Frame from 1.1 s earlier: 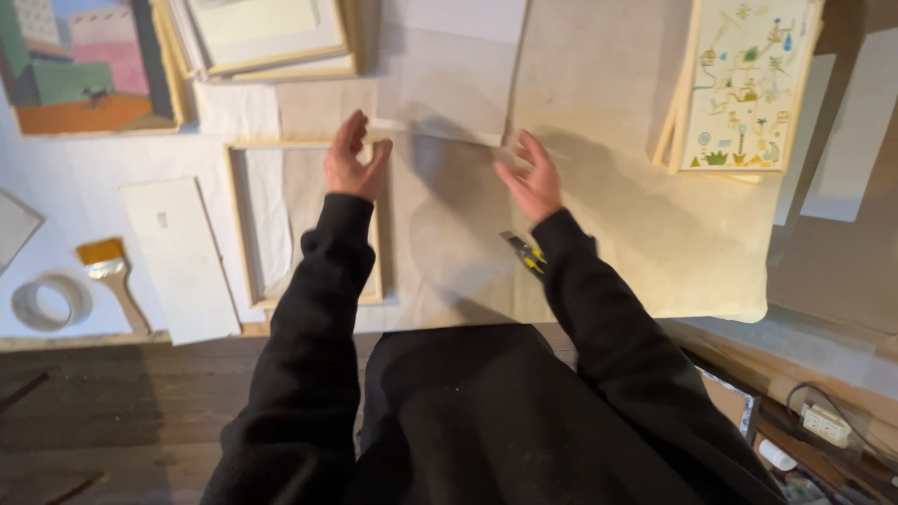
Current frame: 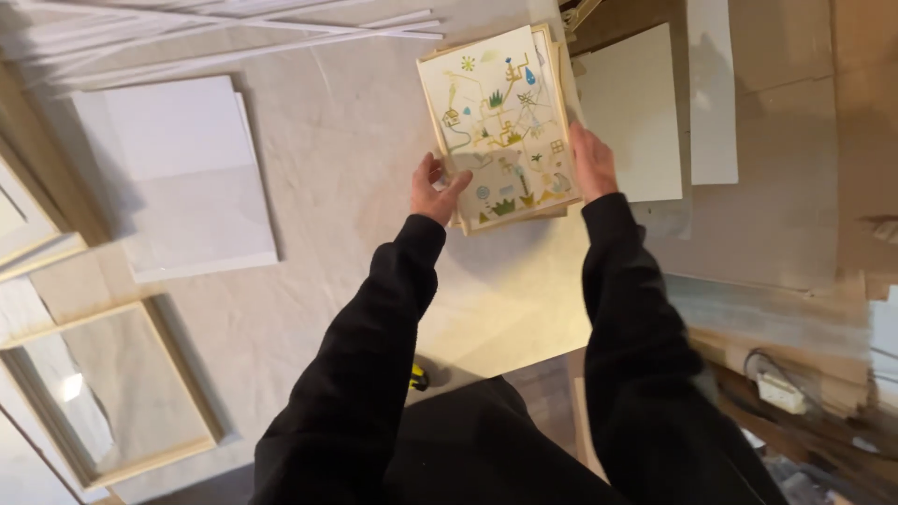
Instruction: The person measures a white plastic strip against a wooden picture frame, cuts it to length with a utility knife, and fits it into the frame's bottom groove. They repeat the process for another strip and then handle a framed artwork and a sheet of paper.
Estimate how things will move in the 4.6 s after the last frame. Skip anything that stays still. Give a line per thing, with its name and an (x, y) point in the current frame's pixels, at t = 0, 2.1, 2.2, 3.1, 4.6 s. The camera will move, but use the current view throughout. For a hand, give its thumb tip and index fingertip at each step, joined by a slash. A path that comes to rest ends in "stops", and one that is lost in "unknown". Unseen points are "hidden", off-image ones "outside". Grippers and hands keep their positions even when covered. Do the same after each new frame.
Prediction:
stack of framed artworks with green and yellow doodle print on top: (498, 129) hidden outside outside hidden
glossy translucent white sheet: (175, 177) (175, 177) (175, 177) (175, 177) (278, 170)

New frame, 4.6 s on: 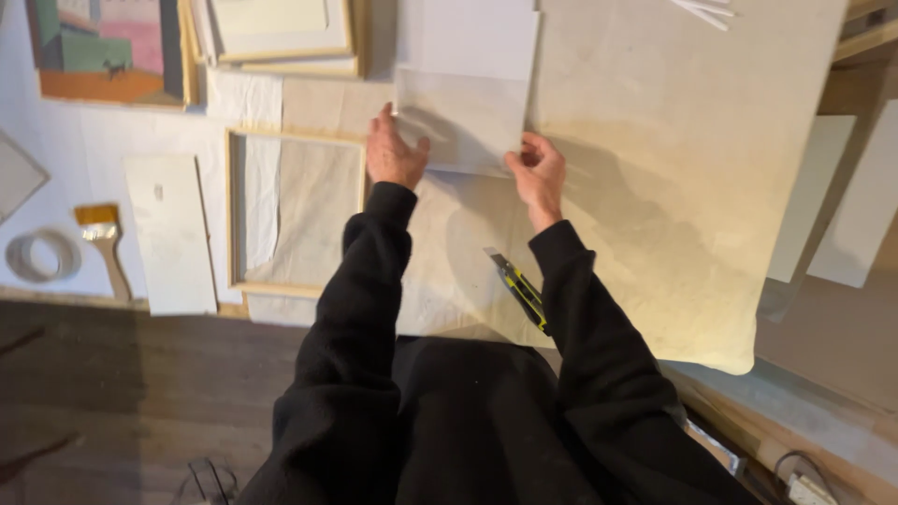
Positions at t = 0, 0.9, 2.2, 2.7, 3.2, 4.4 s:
glossy translucent white sheet: (464, 87) (459, 165) (447, 187) (343, 227) (297, 208) (294, 213)
left hand: (425, 142)/(391, 105) (398, 220)/(385, 192) (347, 256)/(330, 239) (243, 279)/(218, 257) (196, 250)/(179, 229) (185, 295)/(178, 261)
right hand: (505, 155)/(522, 135) (509, 251)/(522, 233) (493, 294)/(499, 267) (363, 301)/(370, 275) (304, 275)/(312, 254) (289, 263)/(299, 242)

